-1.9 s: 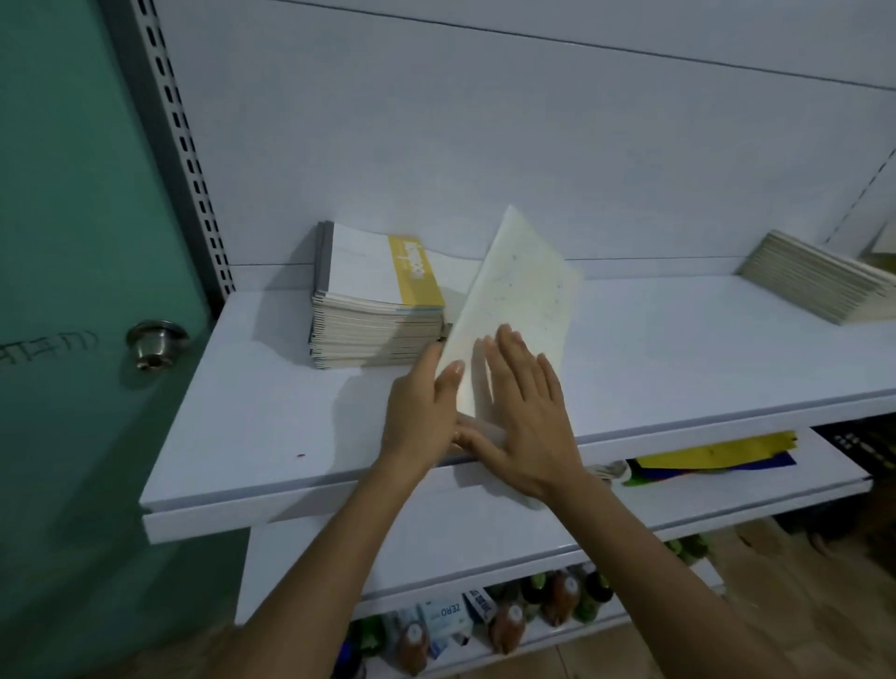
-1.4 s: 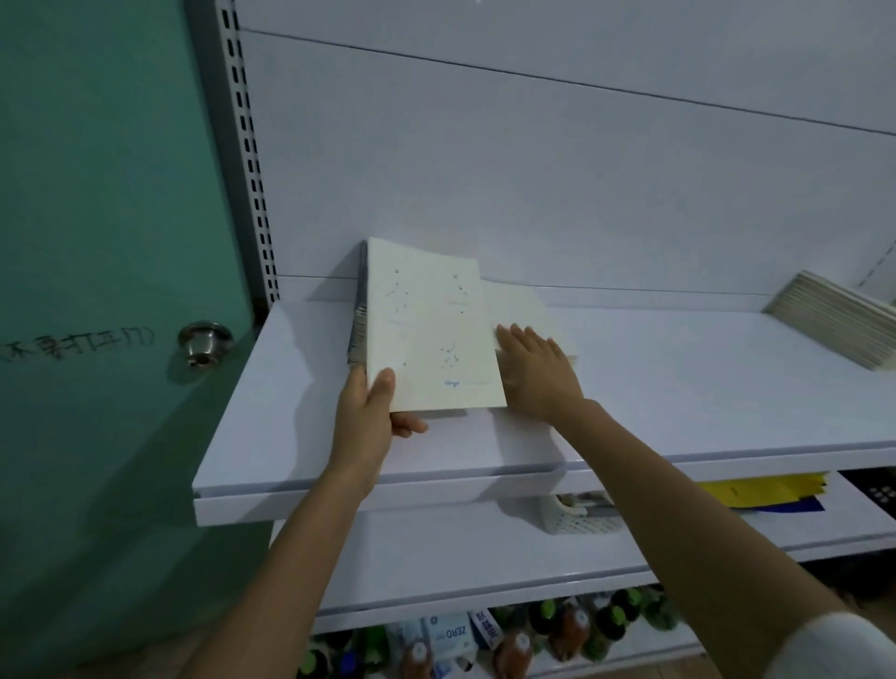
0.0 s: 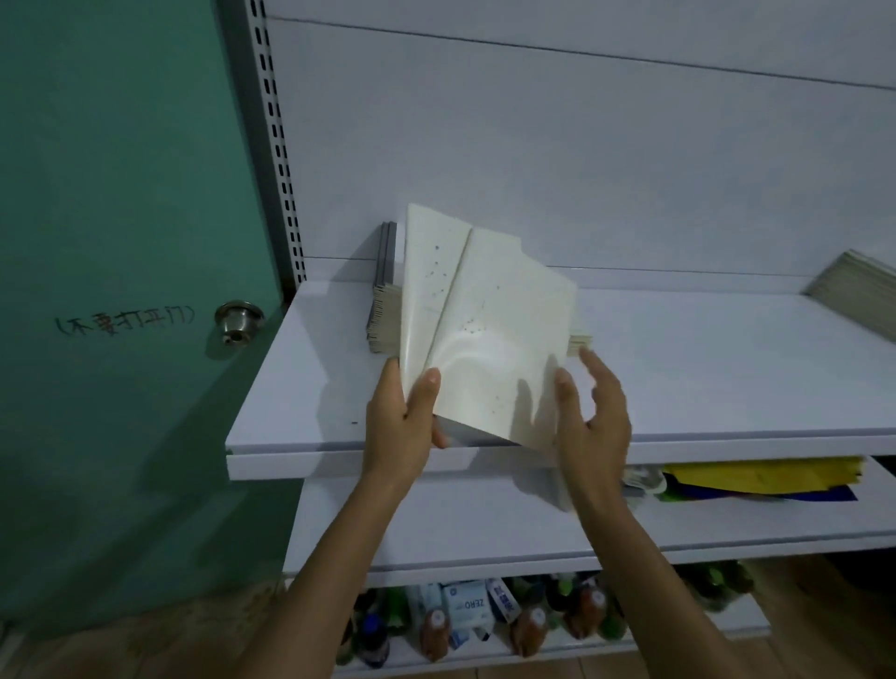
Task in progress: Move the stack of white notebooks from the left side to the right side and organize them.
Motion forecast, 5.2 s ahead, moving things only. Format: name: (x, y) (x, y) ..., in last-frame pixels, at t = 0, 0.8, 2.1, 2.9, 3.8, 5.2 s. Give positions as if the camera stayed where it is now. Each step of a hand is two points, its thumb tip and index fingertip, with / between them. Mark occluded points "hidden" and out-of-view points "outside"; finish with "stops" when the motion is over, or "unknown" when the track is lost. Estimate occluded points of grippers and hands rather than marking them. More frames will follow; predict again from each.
white notebook: (431, 280) outside outside outside hidden hidden
white notebook: (501, 339) outside outside outside outside outside
left hand: (433, 364)/(436, 362) outside outside outside/(892, 276) outside outside
right hand: (564, 366)/(582, 342) outside outside outside outside outside

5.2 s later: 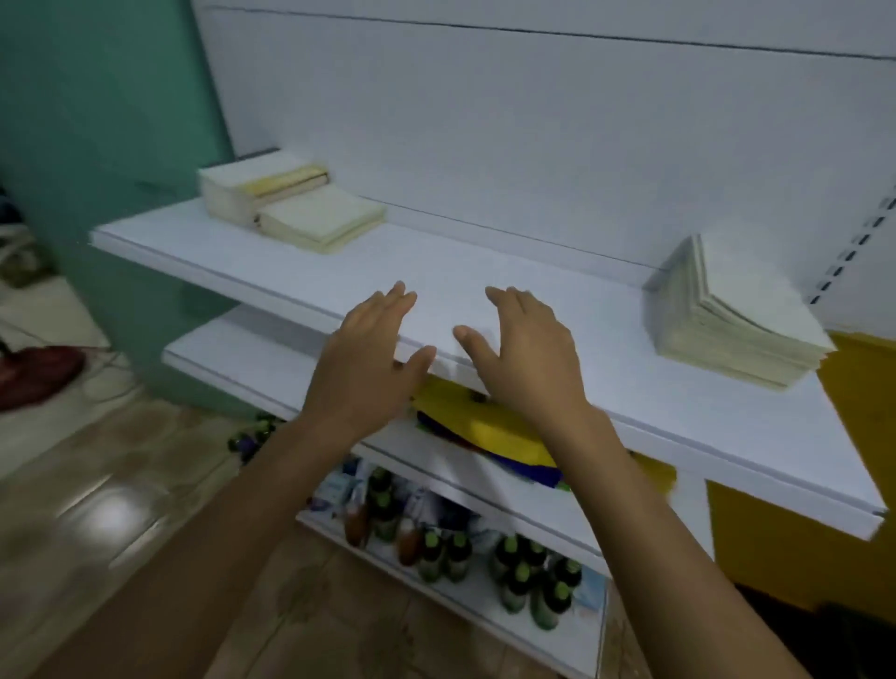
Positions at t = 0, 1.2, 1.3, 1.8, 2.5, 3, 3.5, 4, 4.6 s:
white notebook: (322, 210) (322, 210) (322, 210) (321, 207) (287, 214) (246, 180) (242, 180) (238, 158) (285, 154)
white notebook: hidden hidden hidden hidden hidden (291, 203) (238, 166) (240, 176) (279, 202)
left hand: (433, 344)/(412, 288) (232, 249)/(229, 217) (237, 244)/(232, 210) (236, 225)/(250, 220) (258, 218)/(274, 233) (211, 202)/(218, 205) (211, 197)/(222, 211) (215, 203)/(222, 205) (231, 234)/(246, 226)
right hand: (459, 323)/(487, 282) (250, 241)/(279, 219) (251, 233)/(280, 209) (285, 229)/(308, 222) (233, 233)/(274, 228) (262, 235)/(296, 209) (222, 186)/(243, 175) (205, 208)/(235, 206) (260, 244)/(296, 251)

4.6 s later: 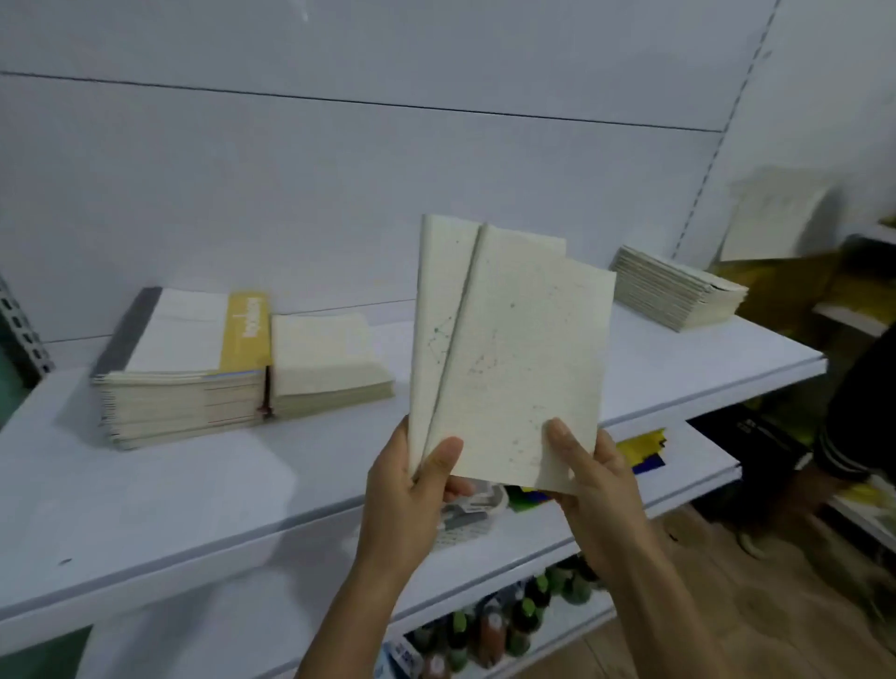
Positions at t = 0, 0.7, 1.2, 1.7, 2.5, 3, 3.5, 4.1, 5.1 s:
white notebook: (444, 294) (804, 325) (737, 241) (698, 226) hidden hidden hidden hidden hidden
white notebook: (524, 356) (889, 389) (799, 268) (750, 241) (701, 248) (699, 261) (701, 257) (726, 248) hidden
left hand: (459, 436)/(452, 413) (825, 444)/(811, 427) (759, 284)/(749, 293) (711, 255)/(691, 243) (678, 264)/(663, 254) (707, 265)/(666, 261) (726, 266)/(671, 260) (717, 268)/(678, 245) (588, 559)/(501, 555)
right hand: (553, 418)/(545, 402) outside (825, 294)/(829, 286) (768, 257)/(776, 259) (718, 254)/(708, 253) (701, 271)/(701, 257) (705, 270)/(702, 258) (736, 256)/(727, 238) (610, 527)/(545, 484)

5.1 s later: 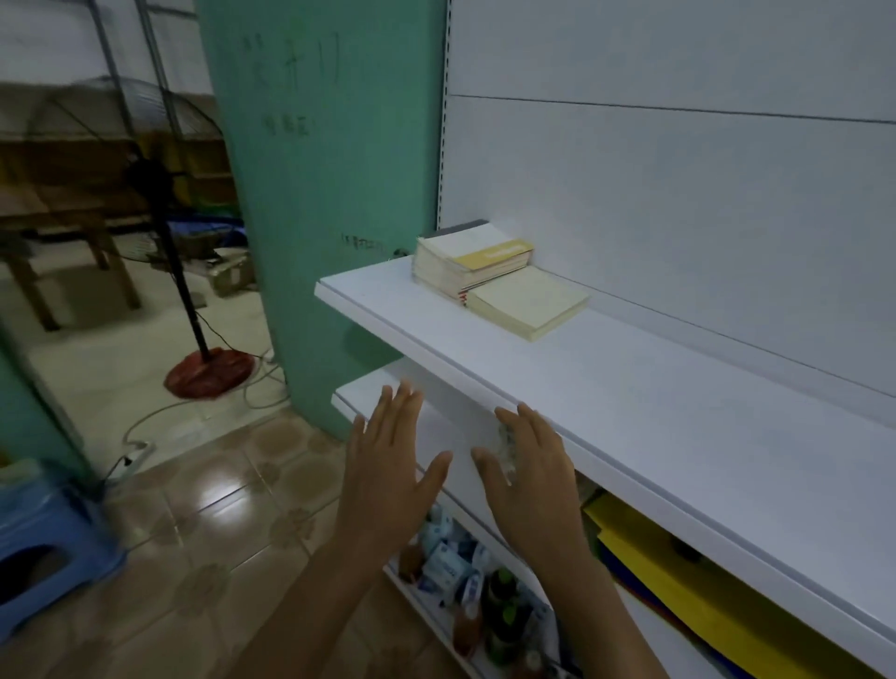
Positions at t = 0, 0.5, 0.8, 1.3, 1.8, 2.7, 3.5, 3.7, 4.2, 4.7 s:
white notebook: (528, 295) (528, 295) (528, 295) (529, 303) (500, 308) (463, 258) (442, 245) (432, 239) (442, 233) (521, 256)
white notebook: hidden hidden hidden hidden hidden (502, 280) (440, 242) (433, 248) (433, 244) (488, 298)
left hand: (448, 446)/(416, 387) (447, 349)/(448, 313) (449, 325)/(461, 309) (436, 297)/(446, 298) (458, 292)/(463, 303) (411, 264)/(419, 263) (399, 252)/(415, 267) (404, 250)/(414, 260) (408, 259)/(413, 259) (435, 302)/(449, 304)
right hand: (474, 445)/(497, 414) (471, 316)/(491, 290) (491, 311)/(515, 284) (474, 311)/(497, 298) (446, 314)/(463, 304) (491, 286)/(519, 272) (406, 266)/(438, 257) (399, 283)/(425, 268) (401, 273)/(428, 260) (480, 336)/(511, 346)

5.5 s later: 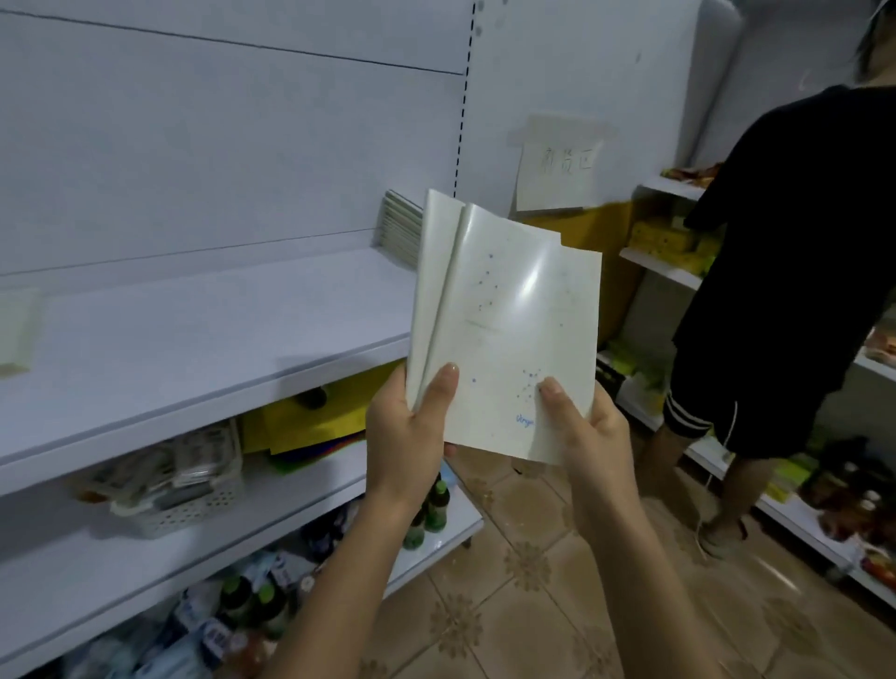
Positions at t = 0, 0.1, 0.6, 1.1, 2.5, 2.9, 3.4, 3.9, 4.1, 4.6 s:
white notebook: (438, 266) (446, 261) (462, 178) (447, 157) hidden hidden hidden hidden hidden hidden
white notebook: (514, 336) (524, 323) (515, 220) (492, 190) (457, 204) (455, 205) (456, 204) (458, 205) (458, 205) hidden
left hand: (453, 367)/(456, 365) (460, 349)/(462, 354) (459, 234)/(475, 255) (445, 195)/(455, 217) (462, 224)/(432, 207) (466, 225)/(430, 207) (466, 220)/(432, 209) (423, 259)/(381, 234) (355, 329)/(310, 308) (117, 479)/(30, 467)
right hand: (550, 378)/(550, 359) (548, 359)/(550, 342) (538, 240)/(542, 231) (510, 204)/(510, 197) (467, 210)/(462, 205) (468, 213)/(464, 204) (468, 196)/(469, 189) (419, 215)/(413, 198) (364, 274)/(353, 249) (112, 428)/(102, 388)

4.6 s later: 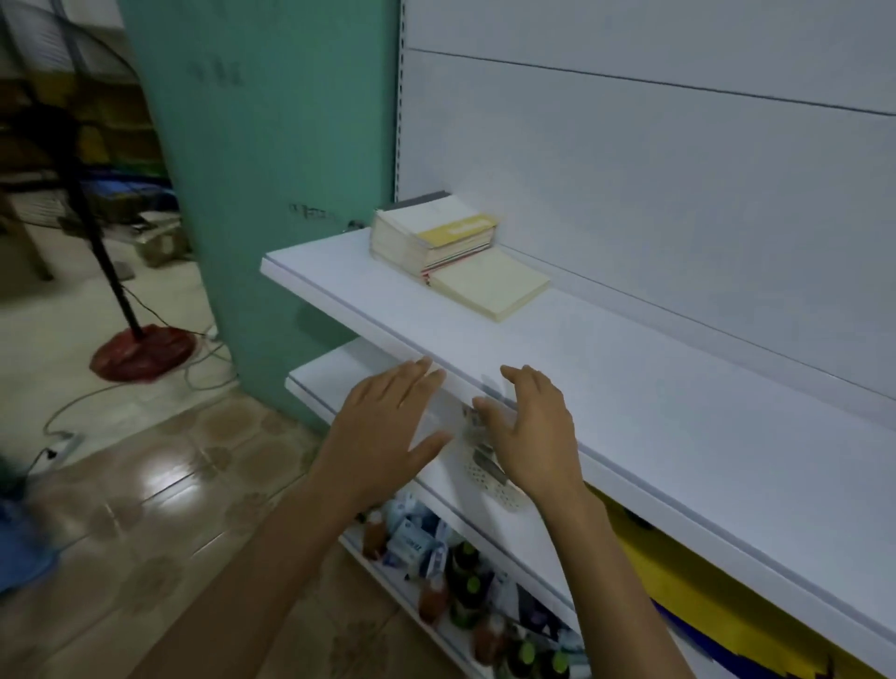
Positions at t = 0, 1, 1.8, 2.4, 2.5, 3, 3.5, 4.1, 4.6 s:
white notebook: (490, 280) (481, 272) (424, 260) (409, 236) (407, 241) (407, 217) (424, 231) (524, 439) (787, 663)
white notebook: hidden hidden hidden (420, 293) (413, 307) (397, 248) (410, 274) (498, 580) outside
left hand: (449, 430)/(435, 380) (412, 276)/(418, 272) (386, 256)/(401, 253) (380, 246)/(385, 234) (378, 247)/(385, 236) (378, 240)/(391, 248) (387, 270)/(399, 260) (432, 524)/(457, 489) outside
right hand: (479, 397)/(503, 366) (432, 282)/(472, 278) (451, 282)/(472, 264) (362, 321)/(419, 330) (383, 327)/(416, 333) (352, 270)/(386, 259) (352, 290)/(389, 285) (458, 635)/(519, 625) outside

